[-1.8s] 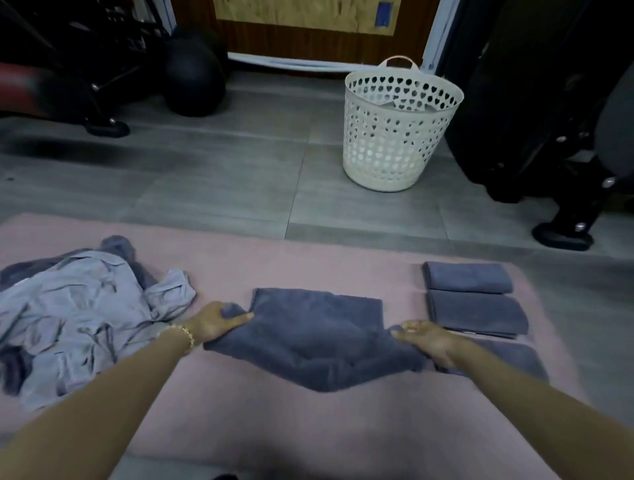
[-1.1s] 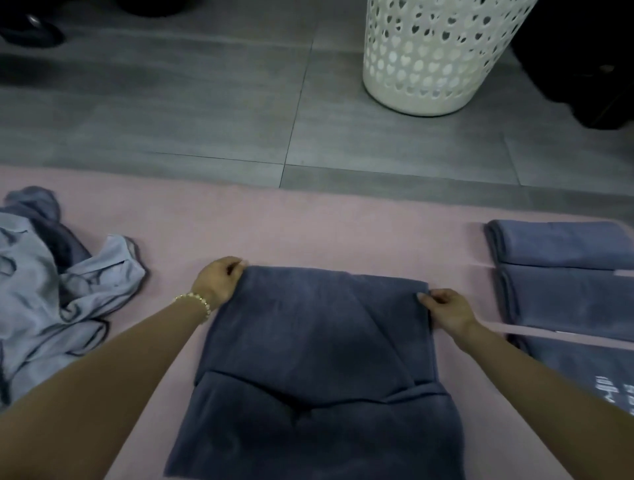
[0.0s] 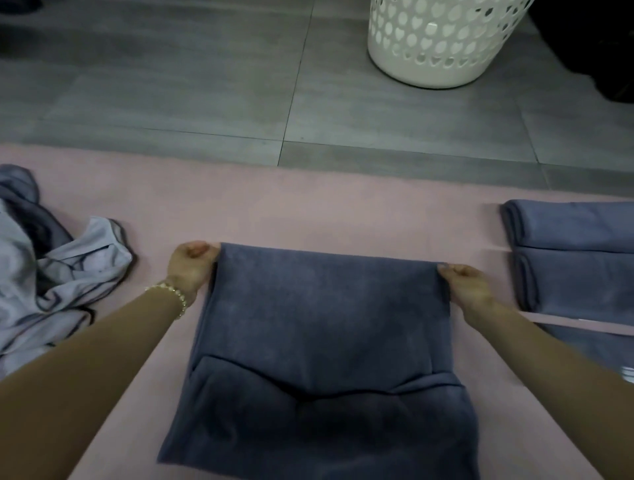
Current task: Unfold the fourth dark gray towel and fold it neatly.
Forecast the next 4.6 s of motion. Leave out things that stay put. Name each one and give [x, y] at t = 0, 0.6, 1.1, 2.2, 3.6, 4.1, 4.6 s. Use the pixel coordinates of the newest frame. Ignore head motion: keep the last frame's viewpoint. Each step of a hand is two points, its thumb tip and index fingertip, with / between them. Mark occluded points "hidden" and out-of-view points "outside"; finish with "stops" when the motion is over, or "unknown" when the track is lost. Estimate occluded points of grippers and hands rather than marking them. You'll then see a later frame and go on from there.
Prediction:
dark gray towel: [325, 361] [322, 371] [325, 372] [329, 376] [329, 319] [328, 332] [328, 331]
left hand: [220, 245]/[216, 242] [217, 404]/[197, 393] [214, 436]/[198, 420] outside/[202, 456] [223, 326]/[219, 338] [201, 349]/[205, 363] [272, 326]/[254, 281]
right hand: [437, 266]/[438, 268] [420, 421]/[425, 398] [430, 387]/[438, 377] [434, 433]/[439, 411] [423, 331]/[431, 340] [448, 363]/[452, 381] [437, 285]/[445, 289]

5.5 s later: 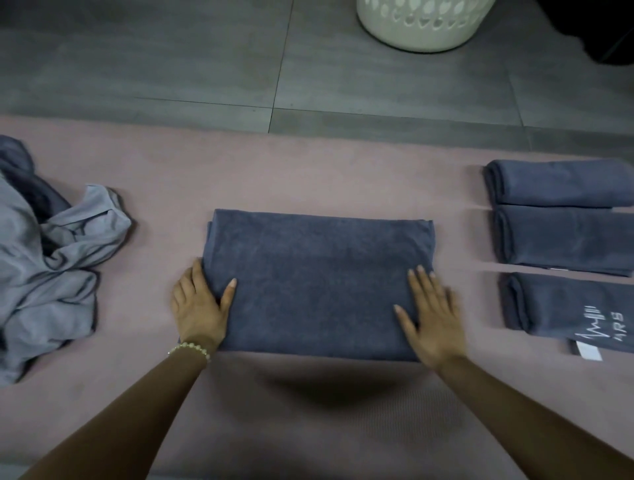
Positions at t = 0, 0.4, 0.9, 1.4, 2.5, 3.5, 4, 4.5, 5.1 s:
dark gray towel: [319, 285] [317, 284] [367, 285] [381, 290] [377, 276] [351, 306] [351, 306] [344, 332] [338, 311]
left hand: [232, 281]/[196, 260] [233, 278]/[220, 272] [336, 251]/[341, 235] [378, 285]/[363, 246] [396, 247]/[400, 235] [335, 383]/[337, 330] [329, 364]/[340, 311] [317, 344]/[290, 350] [281, 280]/[286, 304]
right hand: [398, 305]/[416, 270] [417, 305]/[433, 271] [418, 251]/[382, 262] [437, 256]/[433, 283] [434, 278]/[428, 299] [362, 369]/[364, 328] [380, 369]/[379, 309] [397, 361]/[398, 358] [401, 283]/[404, 305]

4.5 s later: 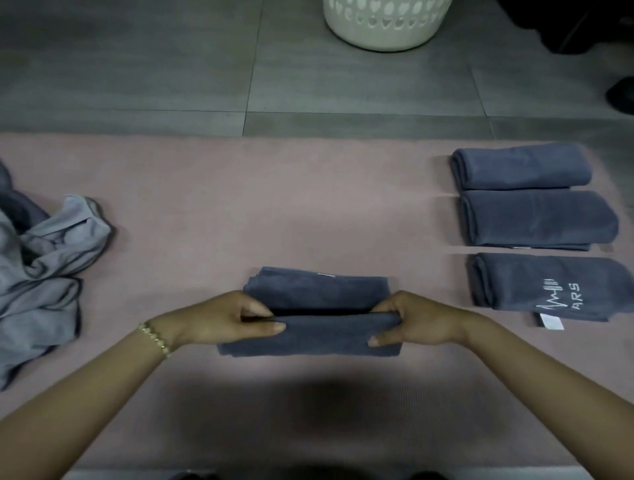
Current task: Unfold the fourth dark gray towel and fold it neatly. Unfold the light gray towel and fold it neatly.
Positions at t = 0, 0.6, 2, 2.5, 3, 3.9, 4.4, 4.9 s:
dark gray towel: [315, 317] [313, 300] [436, 349] [592, 366] [601, 381] [595, 360] stops
light gray towel: [42, 255] [42, 255] [42, 255] [42, 255] [42, 255] [42, 255] [42, 255] outside
left hand: [287, 328]/[264, 337] [257, 275]/[264, 297] [441, 326]/[448, 313] [542, 367]/[524, 350] [534, 361]/[510, 346] [163, 341]/[146, 313] [15, 314]/outside [48, 288]/[37, 277]
right hand: [368, 342]/[370, 339] [372, 270]/[377, 290] [431, 268]/[418, 250] [628, 337]/outside outside [284, 304]/[283, 260] [176, 340]/[187, 291] [171, 347]/[189, 291]

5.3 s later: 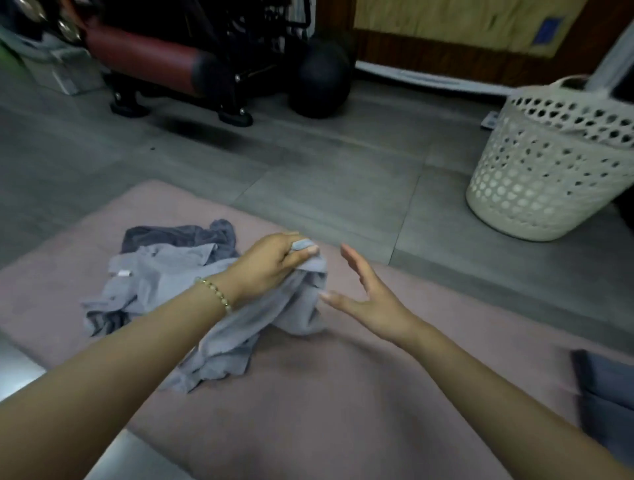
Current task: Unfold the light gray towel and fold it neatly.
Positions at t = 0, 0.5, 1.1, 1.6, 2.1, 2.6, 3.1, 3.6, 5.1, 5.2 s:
light gray towel: [253, 307] [584, 228] outside [580, 301] [450, 419] [442, 422] [492, 412] outside [570, 464] [564, 468]
left hand: [320, 245]/[312, 266] outside [586, 162]/[559, 205] [555, 153]/[525, 193] [428, 389]/[433, 403] [479, 348]/[470, 327] [576, 339]/[567, 350] outside [364, 360]/[365, 366] [370, 359]/[362, 346]
right hand: [320, 295]/[336, 248] outside outside outside [511, 466]/[512, 467] [499, 437]/[498, 433] [549, 399]/[542, 383] outside [404, 385]/[411, 391] [389, 436]/[396, 447]

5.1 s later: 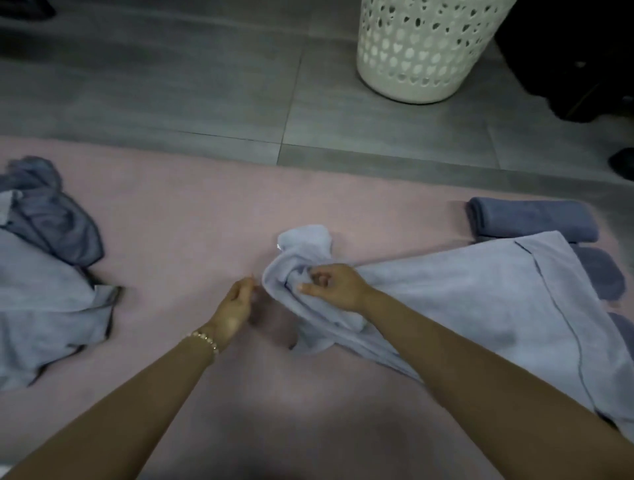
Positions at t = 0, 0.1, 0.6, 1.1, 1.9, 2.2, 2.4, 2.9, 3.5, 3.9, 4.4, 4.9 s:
light gray towel: [461, 307] [454, 313] [462, 324] [479, 343] [294, 271] [341, 328] [335, 340] [326, 329] [314, 281] [321, 278] [292, 274] [271, 282]
left hand: [250, 276]/[259, 281] [254, 272]/[248, 261] [304, 299]/[286, 318] [340, 318]/[313, 323] [100, 198]/[129, 219] [105, 278]/[144, 281] [158, 307]/[143, 295] [150, 244]/[155, 248] [152, 265]/[142, 291] [182, 293]/[193, 314] [135, 272]/[185, 279] [61, 289]/[87, 294]
right hand: [297, 287]/[310, 290] [284, 346]/[297, 352] [330, 291]/[338, 304] [345, 342]/[356, 356] [235, 107]/[238, 120] [178, 313]/[175, 313] [257, 314]/[257, 300] [295, 262]/[301, 268] [279, 251]/[280, 234] [210, 352]/[214, 319] [193, 316]/[191, 325] [212, 316]/[211, 316]

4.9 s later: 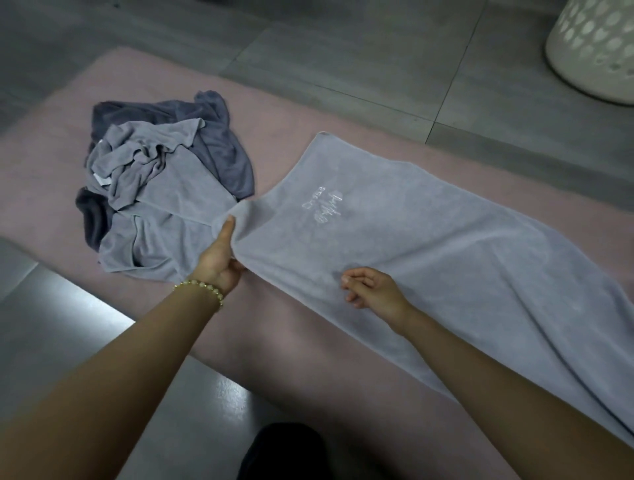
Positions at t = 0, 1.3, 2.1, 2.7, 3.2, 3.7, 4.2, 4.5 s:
light gray towel: [446, 267] [604, 372] [616, 368] [586, 357] [571, 350] [477, 313] [453, 296] [436, 281]
left hand: [234, 214]/[243, 223] outside [498, 233]/[501, 247] [502, 238]/[521, 251] [502, 239]/[503, 271] [313, 213]/[319, 227] [345, 237]/[344, 263] [302, 212]/[311, 238]
right hand: [343, 278]/[343, 278] outside [557, 363]/[545, 320] [535, 279]/[535, 274] [517, 252]/[526, 254] [519, 342]/[560, 346] [505, 235]/[507, 239] [433, 162]/[441, 178]

